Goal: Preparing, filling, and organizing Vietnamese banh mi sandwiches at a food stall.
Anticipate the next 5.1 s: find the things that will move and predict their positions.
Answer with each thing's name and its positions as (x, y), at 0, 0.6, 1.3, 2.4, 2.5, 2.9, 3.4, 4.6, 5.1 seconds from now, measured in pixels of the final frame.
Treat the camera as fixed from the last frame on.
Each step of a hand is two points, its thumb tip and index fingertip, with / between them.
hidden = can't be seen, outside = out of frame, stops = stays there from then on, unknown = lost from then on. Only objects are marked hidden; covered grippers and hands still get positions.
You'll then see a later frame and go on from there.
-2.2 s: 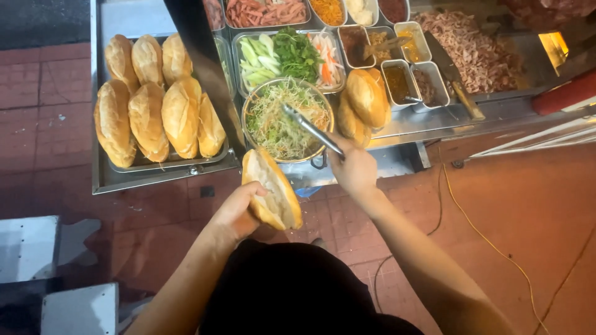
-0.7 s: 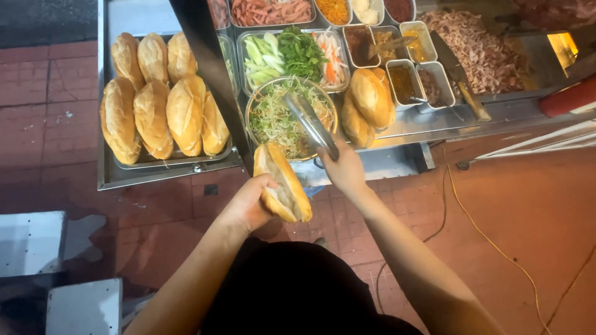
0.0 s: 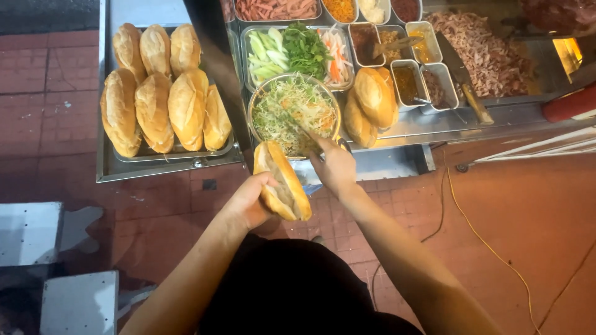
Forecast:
metal tongs: (305, 135) (313, 124) (305, 137) (315, 122) (312, 124) (305, 128) (301, 132) (321, 127) (321, 145)
split baguette: (282, 181) (283, 181) (282, 184) (294, 161) (295, 154) (292, 169) (292, 174) (300, 118) (303, 118)
bunch of shredded vegetables: hidden hidden hidden hidden hidden hidden (290, 115) (301, 102) (301, 115)
left hand: (275, 182)/(287, 174) (276, 183)/(288, 176) (274, 184)/(286, 178) (283, 157)/(294, 150) (285, 152)/(297, 143) (281, 167)/(294, 157) (282, 170)/(294, 164) (298, 110)/(302, 100) (290, 123)/(303, 115)
right hand: (309, 155)/(311, 133) (319, 153)/(329, 134) (316, 160)/(316, 138) (329, 148)/(331, 125) (327, 147)/(329, 124) (321, 156)/(331, 126) (312, 158)/(319, 131) (337, 160)/(341, 142) (331, 175)/(338, 150)

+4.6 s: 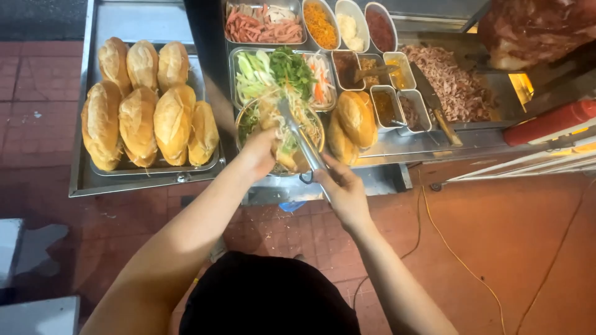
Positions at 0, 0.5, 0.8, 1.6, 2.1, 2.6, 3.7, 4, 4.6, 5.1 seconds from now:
metal tongs: (303, 144) (304, 161) (314, 165) (308, 159) (309, 147) (306, 131) (234, 100) (239, 100) stops
split baguette: (282, 135) (285, 134) (281, 134) (290, 137) (285, 142) (255, 193) (57, 44) (139, 30) (185, 52) (161, 37)
baguette sandwich: (173, 65) (173, 65) (173, 65) (173, 65) (173, 65) (173, 65) (173, 65) (173, 65) (173, 65) (121, 20)
bunch of shredded vegetables: (285, 119) (286, 131) (284, 130) (301, 129) hidden hidden hidden hidden hidden hidden
left hand: (280, 127)/(284, 117) (273, 139)/(285, 132) (269, 137)/(279, 127) (284, 142)/(273, 118) (274, 141)/(275, 126) (238, 168)/(268, 171) (38, 26)/(83, 35) (140, 11)/(141, 23) (191, 46)/(181, 34) (147, 46)/(146, 38)
right hand: (318, 176)/(322, 159) (314, 189)/(320, 166) (327, 195)/(335, 172) (316, 183)/(320, 162) (322, 178)/(330, 155) (316, 161)/(320, 144) (245, 126)/(257, 105) (209, 2)/outside (170, 4)/outside (179, 6)/outside

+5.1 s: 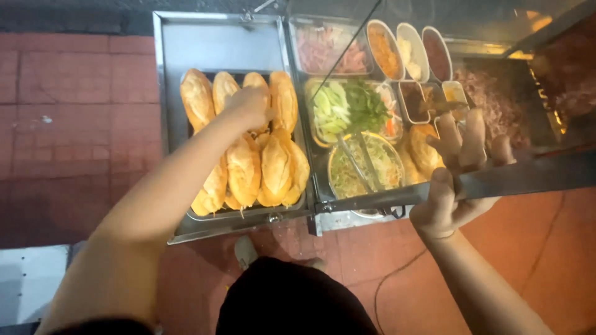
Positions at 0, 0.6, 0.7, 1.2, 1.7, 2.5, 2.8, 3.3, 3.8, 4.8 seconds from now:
split baguette: (283, 102) (283, 102) (283, 102) (283, 102) (283, 102) (283, 102) (283, 102) (283, 102) (284, 111) (275, 176)
metal baking tray: (244, 144) (244, 144) (244, 144) (244, 144) (244, 144) (244, 144) (244, 144) (243, 148) (241, 154) (226, 220)
baguette sandwich: (211, 186) (200, 157) (200, 153) (191, 159) (210, 110) (224, 89) (217, 96) (207, 96) (207, 100) (166, 183)
baguette sandwich: (243, 169) (243, 169) (243, 169) (233, 162) (248, 162) (255, 93) (253, 100) (246, 101) (246, 104) (218, 168)
baguette sandwich: (277, 166) (277, 166) (277, 166) (277, 166) (277, 166) (277, 166) (277, 166) (277, 166) (280, 176) (279, 237)
baguette sandwich: (298, 173) (298, 173) (298, 173) (298, 173) (298, 173) (298, 173) (298, 173) (298, 173) (300, 188) (305, 238)
baguette sandwich: (197, 99) (197, 99) (197, 99) (197, 99) (197, 99) (197, 99) (197, 99) (197, 99) (184, 105) (135, 180)
baguette sandwich: (225, 91) (225, 91) (225, 91) (225, 91) (225, 91) (225, 91) (225, 91) (225, 91) (229, 133) (204, 197)
baguette sandwich: (255, 86) (270, 101) (270, 101) (270, 101) (270, 101) (270, 101) (270, 101) (270, 101) (267, 117) (274, 216)
baguette sandwich: hidden (204, 189) (204, 189) (204, 189) (204, 189) (204, 189) (204, 189) (204, 189) (195, 190) (204, 295)
baguette sandwich: hidden hidden hidden (239, 175) (239, 175) (239, 175) (239, 175) (239, 175) (231, 188) (241, 276)
baguette sandwich: hidden hidden hidden hidden hidden (267, 178) (267, 178) (267, 178) (260, 185) (272, 258)
left hand: (274, 111)/(265, 96) (221, 169)/(179, 133) (218, 170)/(177, 133) (200, 159)/(168, 134) (218, 107)/(191, 85) (236, 96)/(233, 73) (225, 96)/(221, 74) (173, 134)/(177, 150) (166, 139)/(167, 152) (153, 241)/(181, 238)
right hand: (442, 171)/(504, 141) (452, 245)/(515, 265) (370, 261)/(395, 264) (241, 214)/(234, 165) (242, 187)/(252, 149) (258, 120)/(256, 87) (272, 125)/(282, 108) (305, 192)/(299, 190) (312, 189)/(301, 187) (323, 230)/(299, 225)

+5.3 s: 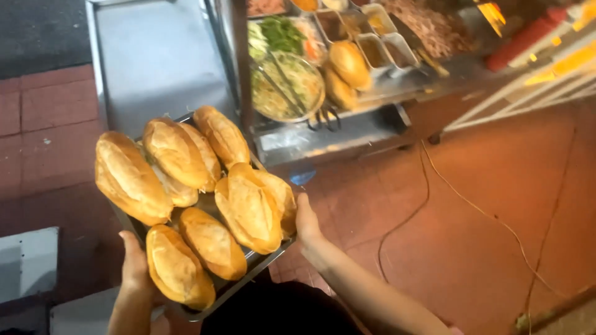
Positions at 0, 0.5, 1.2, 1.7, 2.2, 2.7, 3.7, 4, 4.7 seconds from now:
split baguette: (223, 137) (369, 169) outside outside outside outside hidden hidden hidden
metal baking tray: (203, 212) (317, 231) (512, 211) outside outside outside outside outside outside
baguette sandwich: (133, 179) (270, 171) (530, 134) outside outside outside outside outside outside
baguette sandwich: (177, 154) (314, 163) (564, 170) outside outside outside outside outside outside
baguette sandwich: (251, 208) (422, 285) outside outside outside outside outside outside outside
baguette sandwich: (282, 203) (417, 271) (592, 299) outside outside outside outside outside outside
baguette sandwich: (175, 187) (472, 296) outside outside hidden hidden hidden hidden hidden
baguette sandwich: (205, 156) (391, 205) outside outside outside outside hidden hidden hidden
baguette sandwich: (179, 267) (299, 291) (511, 194) outside outside outside outside outside outside
baguette sandwich: (213, 244) (322, 273) (498, 223) outside outside outside outside outside outside
baguette sandwich: (228, 207) (361, 255) (551, 242) outside outside outside outside outside outside
left hand: (123, 234)/(173, 233) (246, 222)/(272, 226) (470, 142)/(474, 166) (578, 132)/(577, 162) outside outside outside outside outside
right hand: (302, 196)/(278, 200) (414, 265)/(392, 265) outside/(592, 243) outside outside outside outside outside outside

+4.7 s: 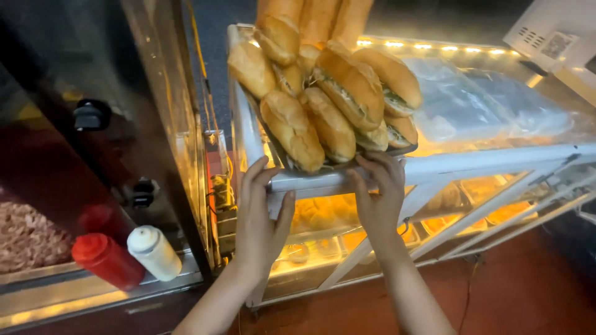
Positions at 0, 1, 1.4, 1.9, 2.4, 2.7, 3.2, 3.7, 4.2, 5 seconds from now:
metal baking tray: (326, 112) (305, 99) hidden hidden hidden hidden hidden hidden hidden (301, 129)
baguette sandwich: (389, 81) (358, 73) hidden hidden hidden hidden hidden hidden hidden (355, 101)
baguette sandwich: (350, 87) (317, 84) hidden hidden hidden hidden hidden hidden hidden (314, 116)
baguette sandwich: (277, 39) (262, 30) hidden hidden hidden hidden hidden hidden hidden hidden
baguette sandwich: (251, 70) (229, 65) hidden hidden hidden hidden hidden hidden hidden (238, 74)
baguette sandwich: (292, 131) (261, 122) hidden hidden hidden hidden hidden hidden hidden (263, 146)
baguette sandwich: (329, 124) (297, 118) hidden hidden hidden hidden hidden hidden hidden (295, 146)
baguette sandwich: (290, 78) (213, 103) hidden hidden hidden hidden hidden hidden hidden hidden
left hand: (291, 192)/(273, 168) (207, 322)/(185, 276) outside outside outside outside outside outside outside outside
right hand: (350, 172)/(359, 158) (309, 168)/(318, 154) outside outside outside outside outside outside outside outside

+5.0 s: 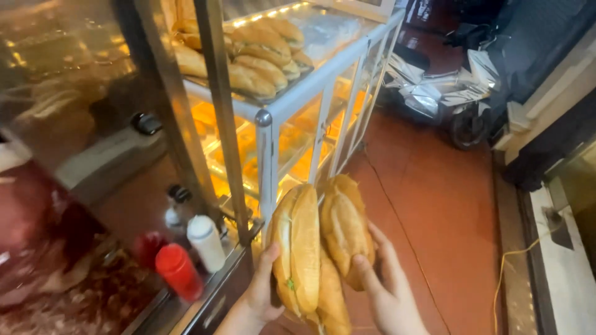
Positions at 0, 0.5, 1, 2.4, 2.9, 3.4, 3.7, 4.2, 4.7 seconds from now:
baguette sandwich: (261, 42) (261, 42) (261, 42) (261, 42) (261, 42) (261, 42) (262, 21) outside outside
baguette sandwich: (296, 248) (297, 101) (239, 42) (204, 40) (210, 42) (217, 41) (213, 42) outside outside
baguette sandwich: (330, 302) (332, 130) (270, 75) (235, 74) (243, 74) (244, 74) (240, 79) (257, 11) outside
baguette sandwich: (346, 230) (375, 85) outside (240, 19) (240, 37) stops
left hand: (272, 246)/(306, 238) (272, 95)/(297, 82) (221, 27)/(245, 20) (188, 32)/(208, 27) (195, 33)/(212, 30) (204, 25)/(215, 26) (203, 24)/(208, 27) outside outside
right hand: (357, 260)/(365, 226) (394, 99)/(396, 75) outside (262, 20)/outside (260, 45)/(251, 22) (275, 27)/(268, 14) (265, 31)/(259, 19) outside outside

